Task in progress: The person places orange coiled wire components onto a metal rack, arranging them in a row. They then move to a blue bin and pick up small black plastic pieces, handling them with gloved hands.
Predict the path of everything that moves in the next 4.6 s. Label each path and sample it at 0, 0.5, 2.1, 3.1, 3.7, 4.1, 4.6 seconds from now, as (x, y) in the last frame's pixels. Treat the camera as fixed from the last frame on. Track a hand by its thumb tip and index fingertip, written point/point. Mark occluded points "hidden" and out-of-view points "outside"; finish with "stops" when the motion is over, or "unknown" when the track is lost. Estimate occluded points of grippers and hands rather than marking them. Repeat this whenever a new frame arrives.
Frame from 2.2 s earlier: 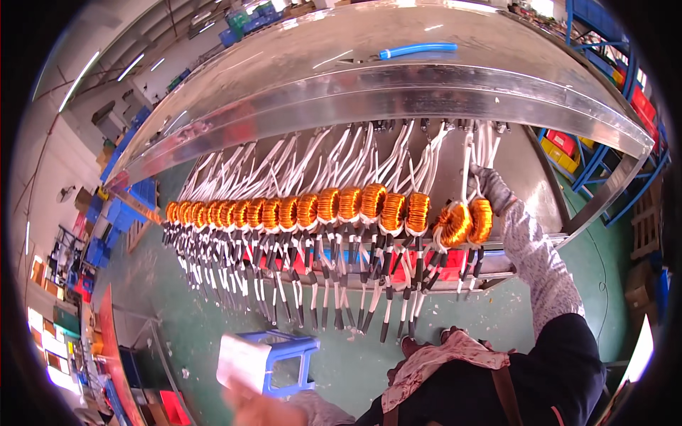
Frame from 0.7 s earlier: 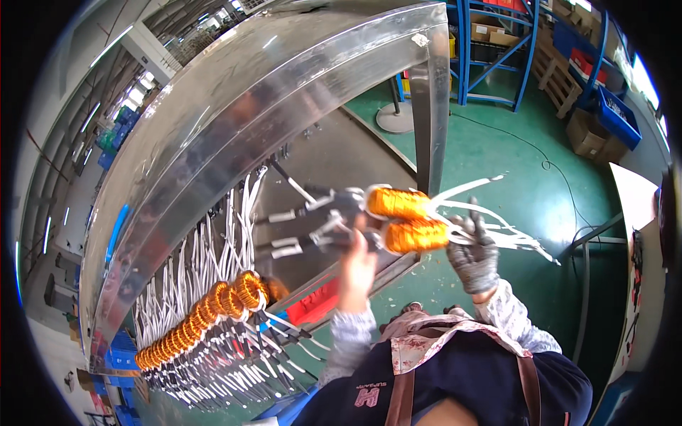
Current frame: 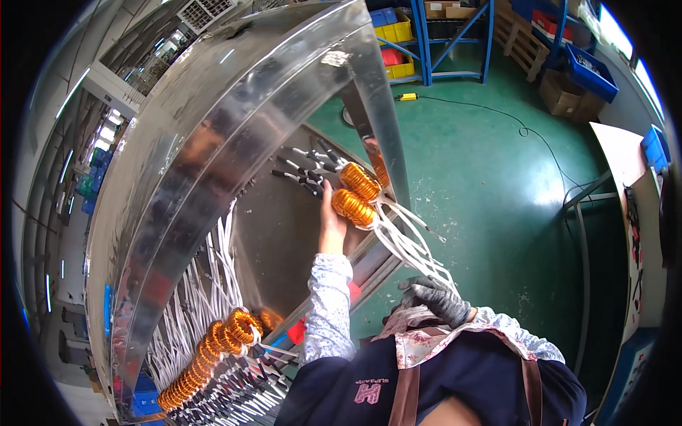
pair of orange wire coils: (234, 331) (234, 331) (283, 388) (420, 337) (322, 274) (324, 225) (324, 245)
left hand: (323, 182)/(345, 179) (300, 195)/(302, 198) (379, 341)/(370, 319) (352, 353)/(350, 317) (284, 267)/(294, 249) (278, 201)/(300, 198) (285, 212)/(313, 205)
right hand: (415, 290)/(403, 288) (446, 319)/(434, 318) (295, 328)/(287, 327) (450, 317)/(452, 320) (401, 279)/(392, 268) (351, 306)/(334, 302) (395, 339)/(387, 334)

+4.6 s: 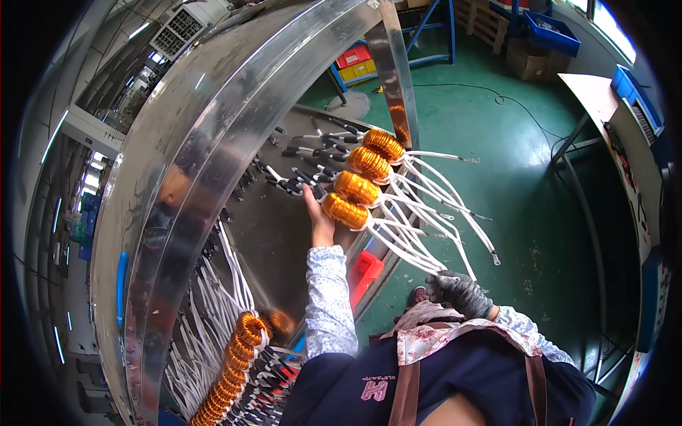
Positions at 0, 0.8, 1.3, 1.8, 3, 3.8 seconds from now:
pair of orange wire coils: (247, 335) (247, 335) (247, 335) (262, 339) (393, 288) (328, 236)
left hand: (302, 185)/(328, 177) (345, 271)/(313, 257) (324, 340)/(309, 327) (344, 347)/(333, 332) (349, 323)/(354, 299) (280, 222)/(311, 210)
right hand: (440, 279)/(430, 279) (449, 311)/(442, 305) (267, 273)/(267, 273) (245, 291)/(253, 295) (459, 264)/(440, 254) (408, 331)/(391, 334)

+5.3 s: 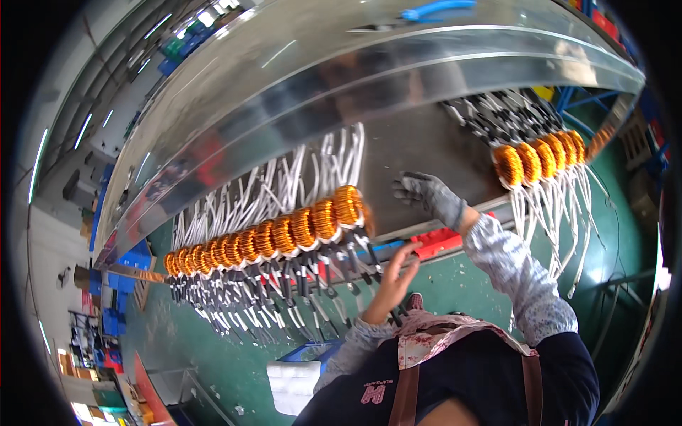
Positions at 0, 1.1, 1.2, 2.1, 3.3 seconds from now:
pair of orange wire coils: (337, 212) (461, 292) (500, 297) (471, 168) (484, 175)
left hand: (419, 263)/(420, 246) (484, 315)/(490, 306) (489, 323)/(495, 312) (444, 134)/(456, 140) (394, 276)/(401, 264)
right hand: (408, 180)/(397, 178) (546, 235)/(536, 232) (581, 249)/(572, 254) (485, 261)/(475, 247) (374, 206)/(362, 210)

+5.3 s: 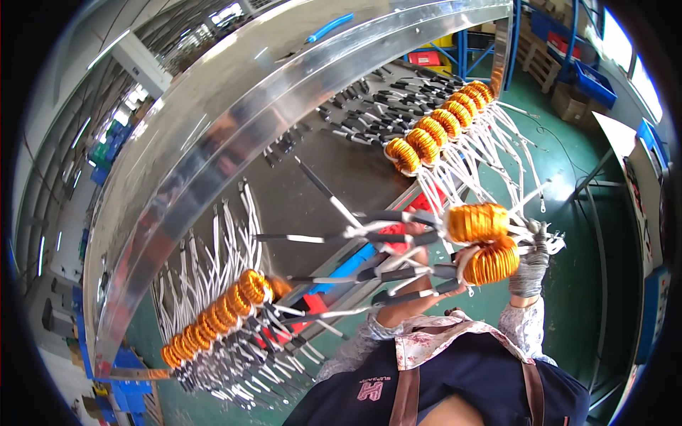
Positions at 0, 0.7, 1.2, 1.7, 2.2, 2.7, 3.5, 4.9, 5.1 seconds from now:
pair of orange wire coils: (483, 242) (375, 176) (381, 183) (386, 177) (380, 181) (385, 178) stops
pair of orange wire coils: (246, 292) (246, 292) (246, 292) (246, 292) (246, 292) (246, 292) (246, 292) (428, 304) (413, 263)
left hand: (459, 289)/(458, 241) (343, 167)/(354, 161) (342, 162)/(359, 160) (369, 159)/(349, 139) (385, 167)/(380, 154) (388, 163)/(383, 151) (320, 310)/(294, 294) (425, 336)/(431, 314) (378, 309)/(382, 286)
right hand: (544, 228)/(535, 226) (410, 216)/(411, 194) (413, 265)/(408, 254) (424, 219)/(437, 190) (413, 256)/(413, 226) (446, 231)/(444, 220) (257, 242)/(257, 247) (498, 240)/(487, 222) (487, 248)/(470, 229)

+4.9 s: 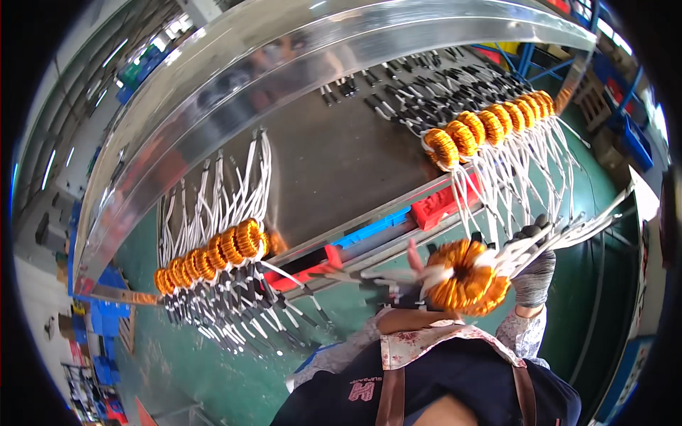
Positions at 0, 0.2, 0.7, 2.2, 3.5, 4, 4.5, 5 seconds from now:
pair of orange wire coils: (467, 277) (473, 229) (403, 153) (411, 159) stops
pair of orange wire coils: (241, 242) (241, 242) (241, 242) (241, 242) (325, 302) (454, 286) (370, 173) (367, 182)
left hand: (459, 309)/(466, 289) (433, 265)/(437, 244) (366, 126)/(384, 130) (362, 258)/(368, 243) (392, 292)/(398, 269) (409, 316)/(392, 257) (330, 155)/(344, 156) (336, 155)/(355, 161)
right hand: (545, 233)/(538, 214) (537, 236)/(526, 215) (420, 237)/(414, 227) (366, 252)/(357, 241) (422, 242)/(403, 245) (488, 280)/(483, 266) (403, 223)/(390, 206) (397, 272)/(396, 260)

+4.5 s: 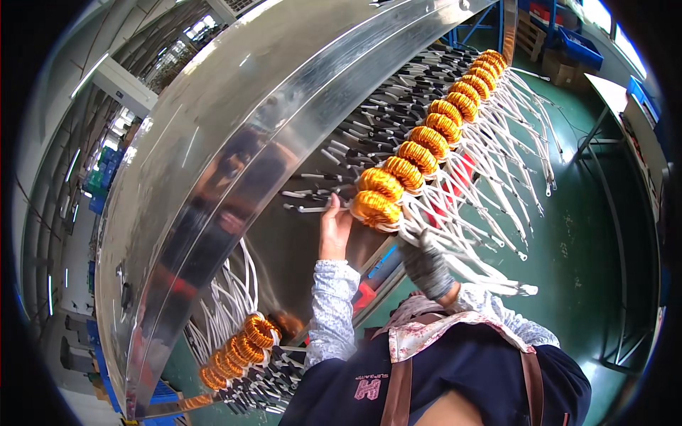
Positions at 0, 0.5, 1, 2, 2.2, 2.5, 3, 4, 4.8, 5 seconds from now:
pair of orange wire coils: (253, 338) (253, 338) (253, 338) (253, 338) (253, 338) (253, 338) (253, 338) (273, 352) (403, 306) (351, 250)
left hand: (330, 196)/(342, 190) (333, 192)/(352, 191) (368, 195)/(323, 182) (386, 194)/(379, 176) (385, 196)/(362, 169) (390, 218)/(371, 190) (387, 265)/(361, 231) (372, 350)/(356, 331) (378, 366)/(331, 318) (298, 260)/(286, 221)
right hand: (427, 232)/(407, 221) (445, 279)/(437, 269) (444, 269)/(428, 250) (427, 267)/(430, 262) (446, 269)/(450, 264) (428, 306)/(419, 290) (408, 342)/(400, 331) (250, 288)/(249, 295) (478, 281)/(476, 237) (421, 280)/(428, 238)

